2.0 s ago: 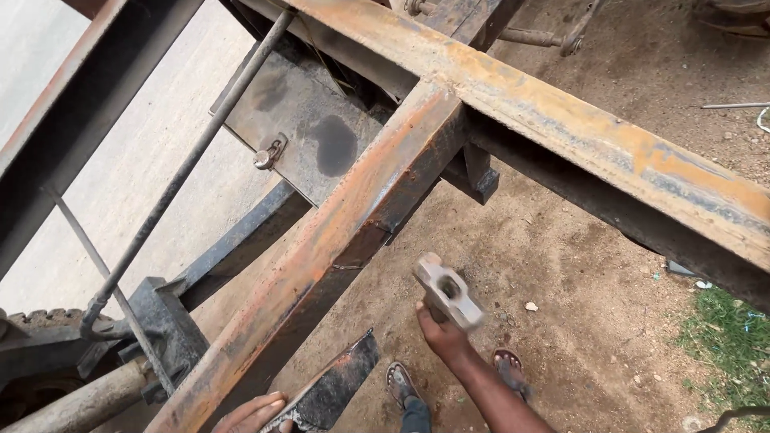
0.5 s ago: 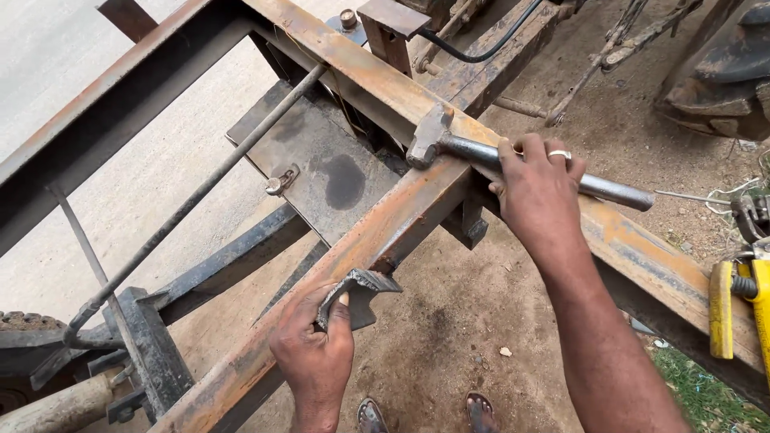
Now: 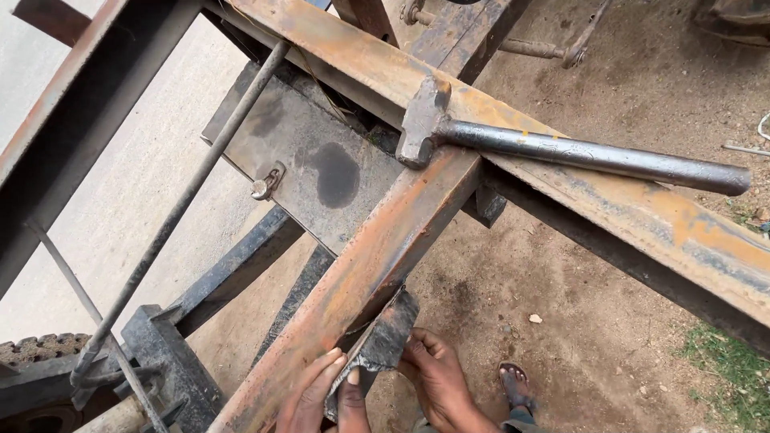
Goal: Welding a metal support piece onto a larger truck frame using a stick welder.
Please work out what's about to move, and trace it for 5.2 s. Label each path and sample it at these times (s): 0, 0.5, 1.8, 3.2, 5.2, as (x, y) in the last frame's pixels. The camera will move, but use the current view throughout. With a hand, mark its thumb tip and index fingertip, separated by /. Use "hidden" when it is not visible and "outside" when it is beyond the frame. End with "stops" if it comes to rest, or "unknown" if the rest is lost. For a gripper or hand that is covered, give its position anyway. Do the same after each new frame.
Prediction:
short dark steel channel piece: (378, 345) (376, 339) (394, 289) (392, 286) (381, 320)
left hand: (350, 372)/(339, 361) (340, 365)/(328, 356) (383, 370)/(397, 358) (387, 380)/(365, 369) (366, 314)/(341, 323)
right hand: (410, 344)/(403, 337) (390, 365)/(398, 351) (377, 332)/(390, 331) (371, 331)/(375, 325) (726, 366)/(755, 324)

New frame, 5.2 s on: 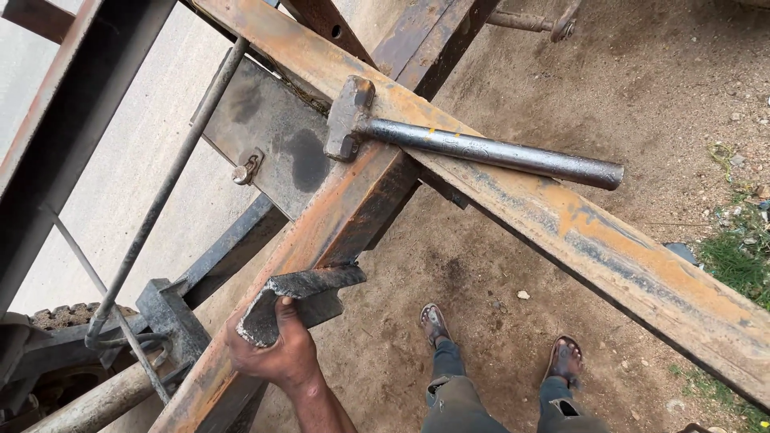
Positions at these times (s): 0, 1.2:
right hand: (614, 336)/(650, 294) (569, 431)/(566, 418)

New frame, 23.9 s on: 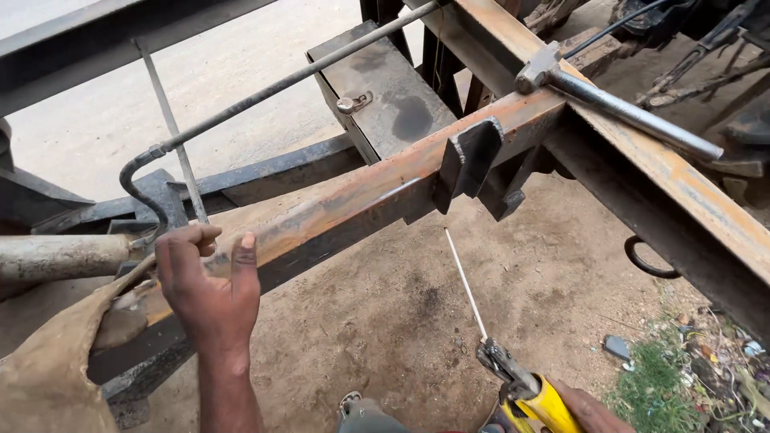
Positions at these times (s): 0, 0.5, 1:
yellow electrode holder with welding rod: (532, 399) (472, 366) (481, 345)
left hand: (257, 237)/(221, 235) (271, 205)/(242, 205) (243, 215)/(215, 216)
right hand: (545, 426)/(544, 386) (483, 404)/(491, 348) (491, 382)/(495, 329)

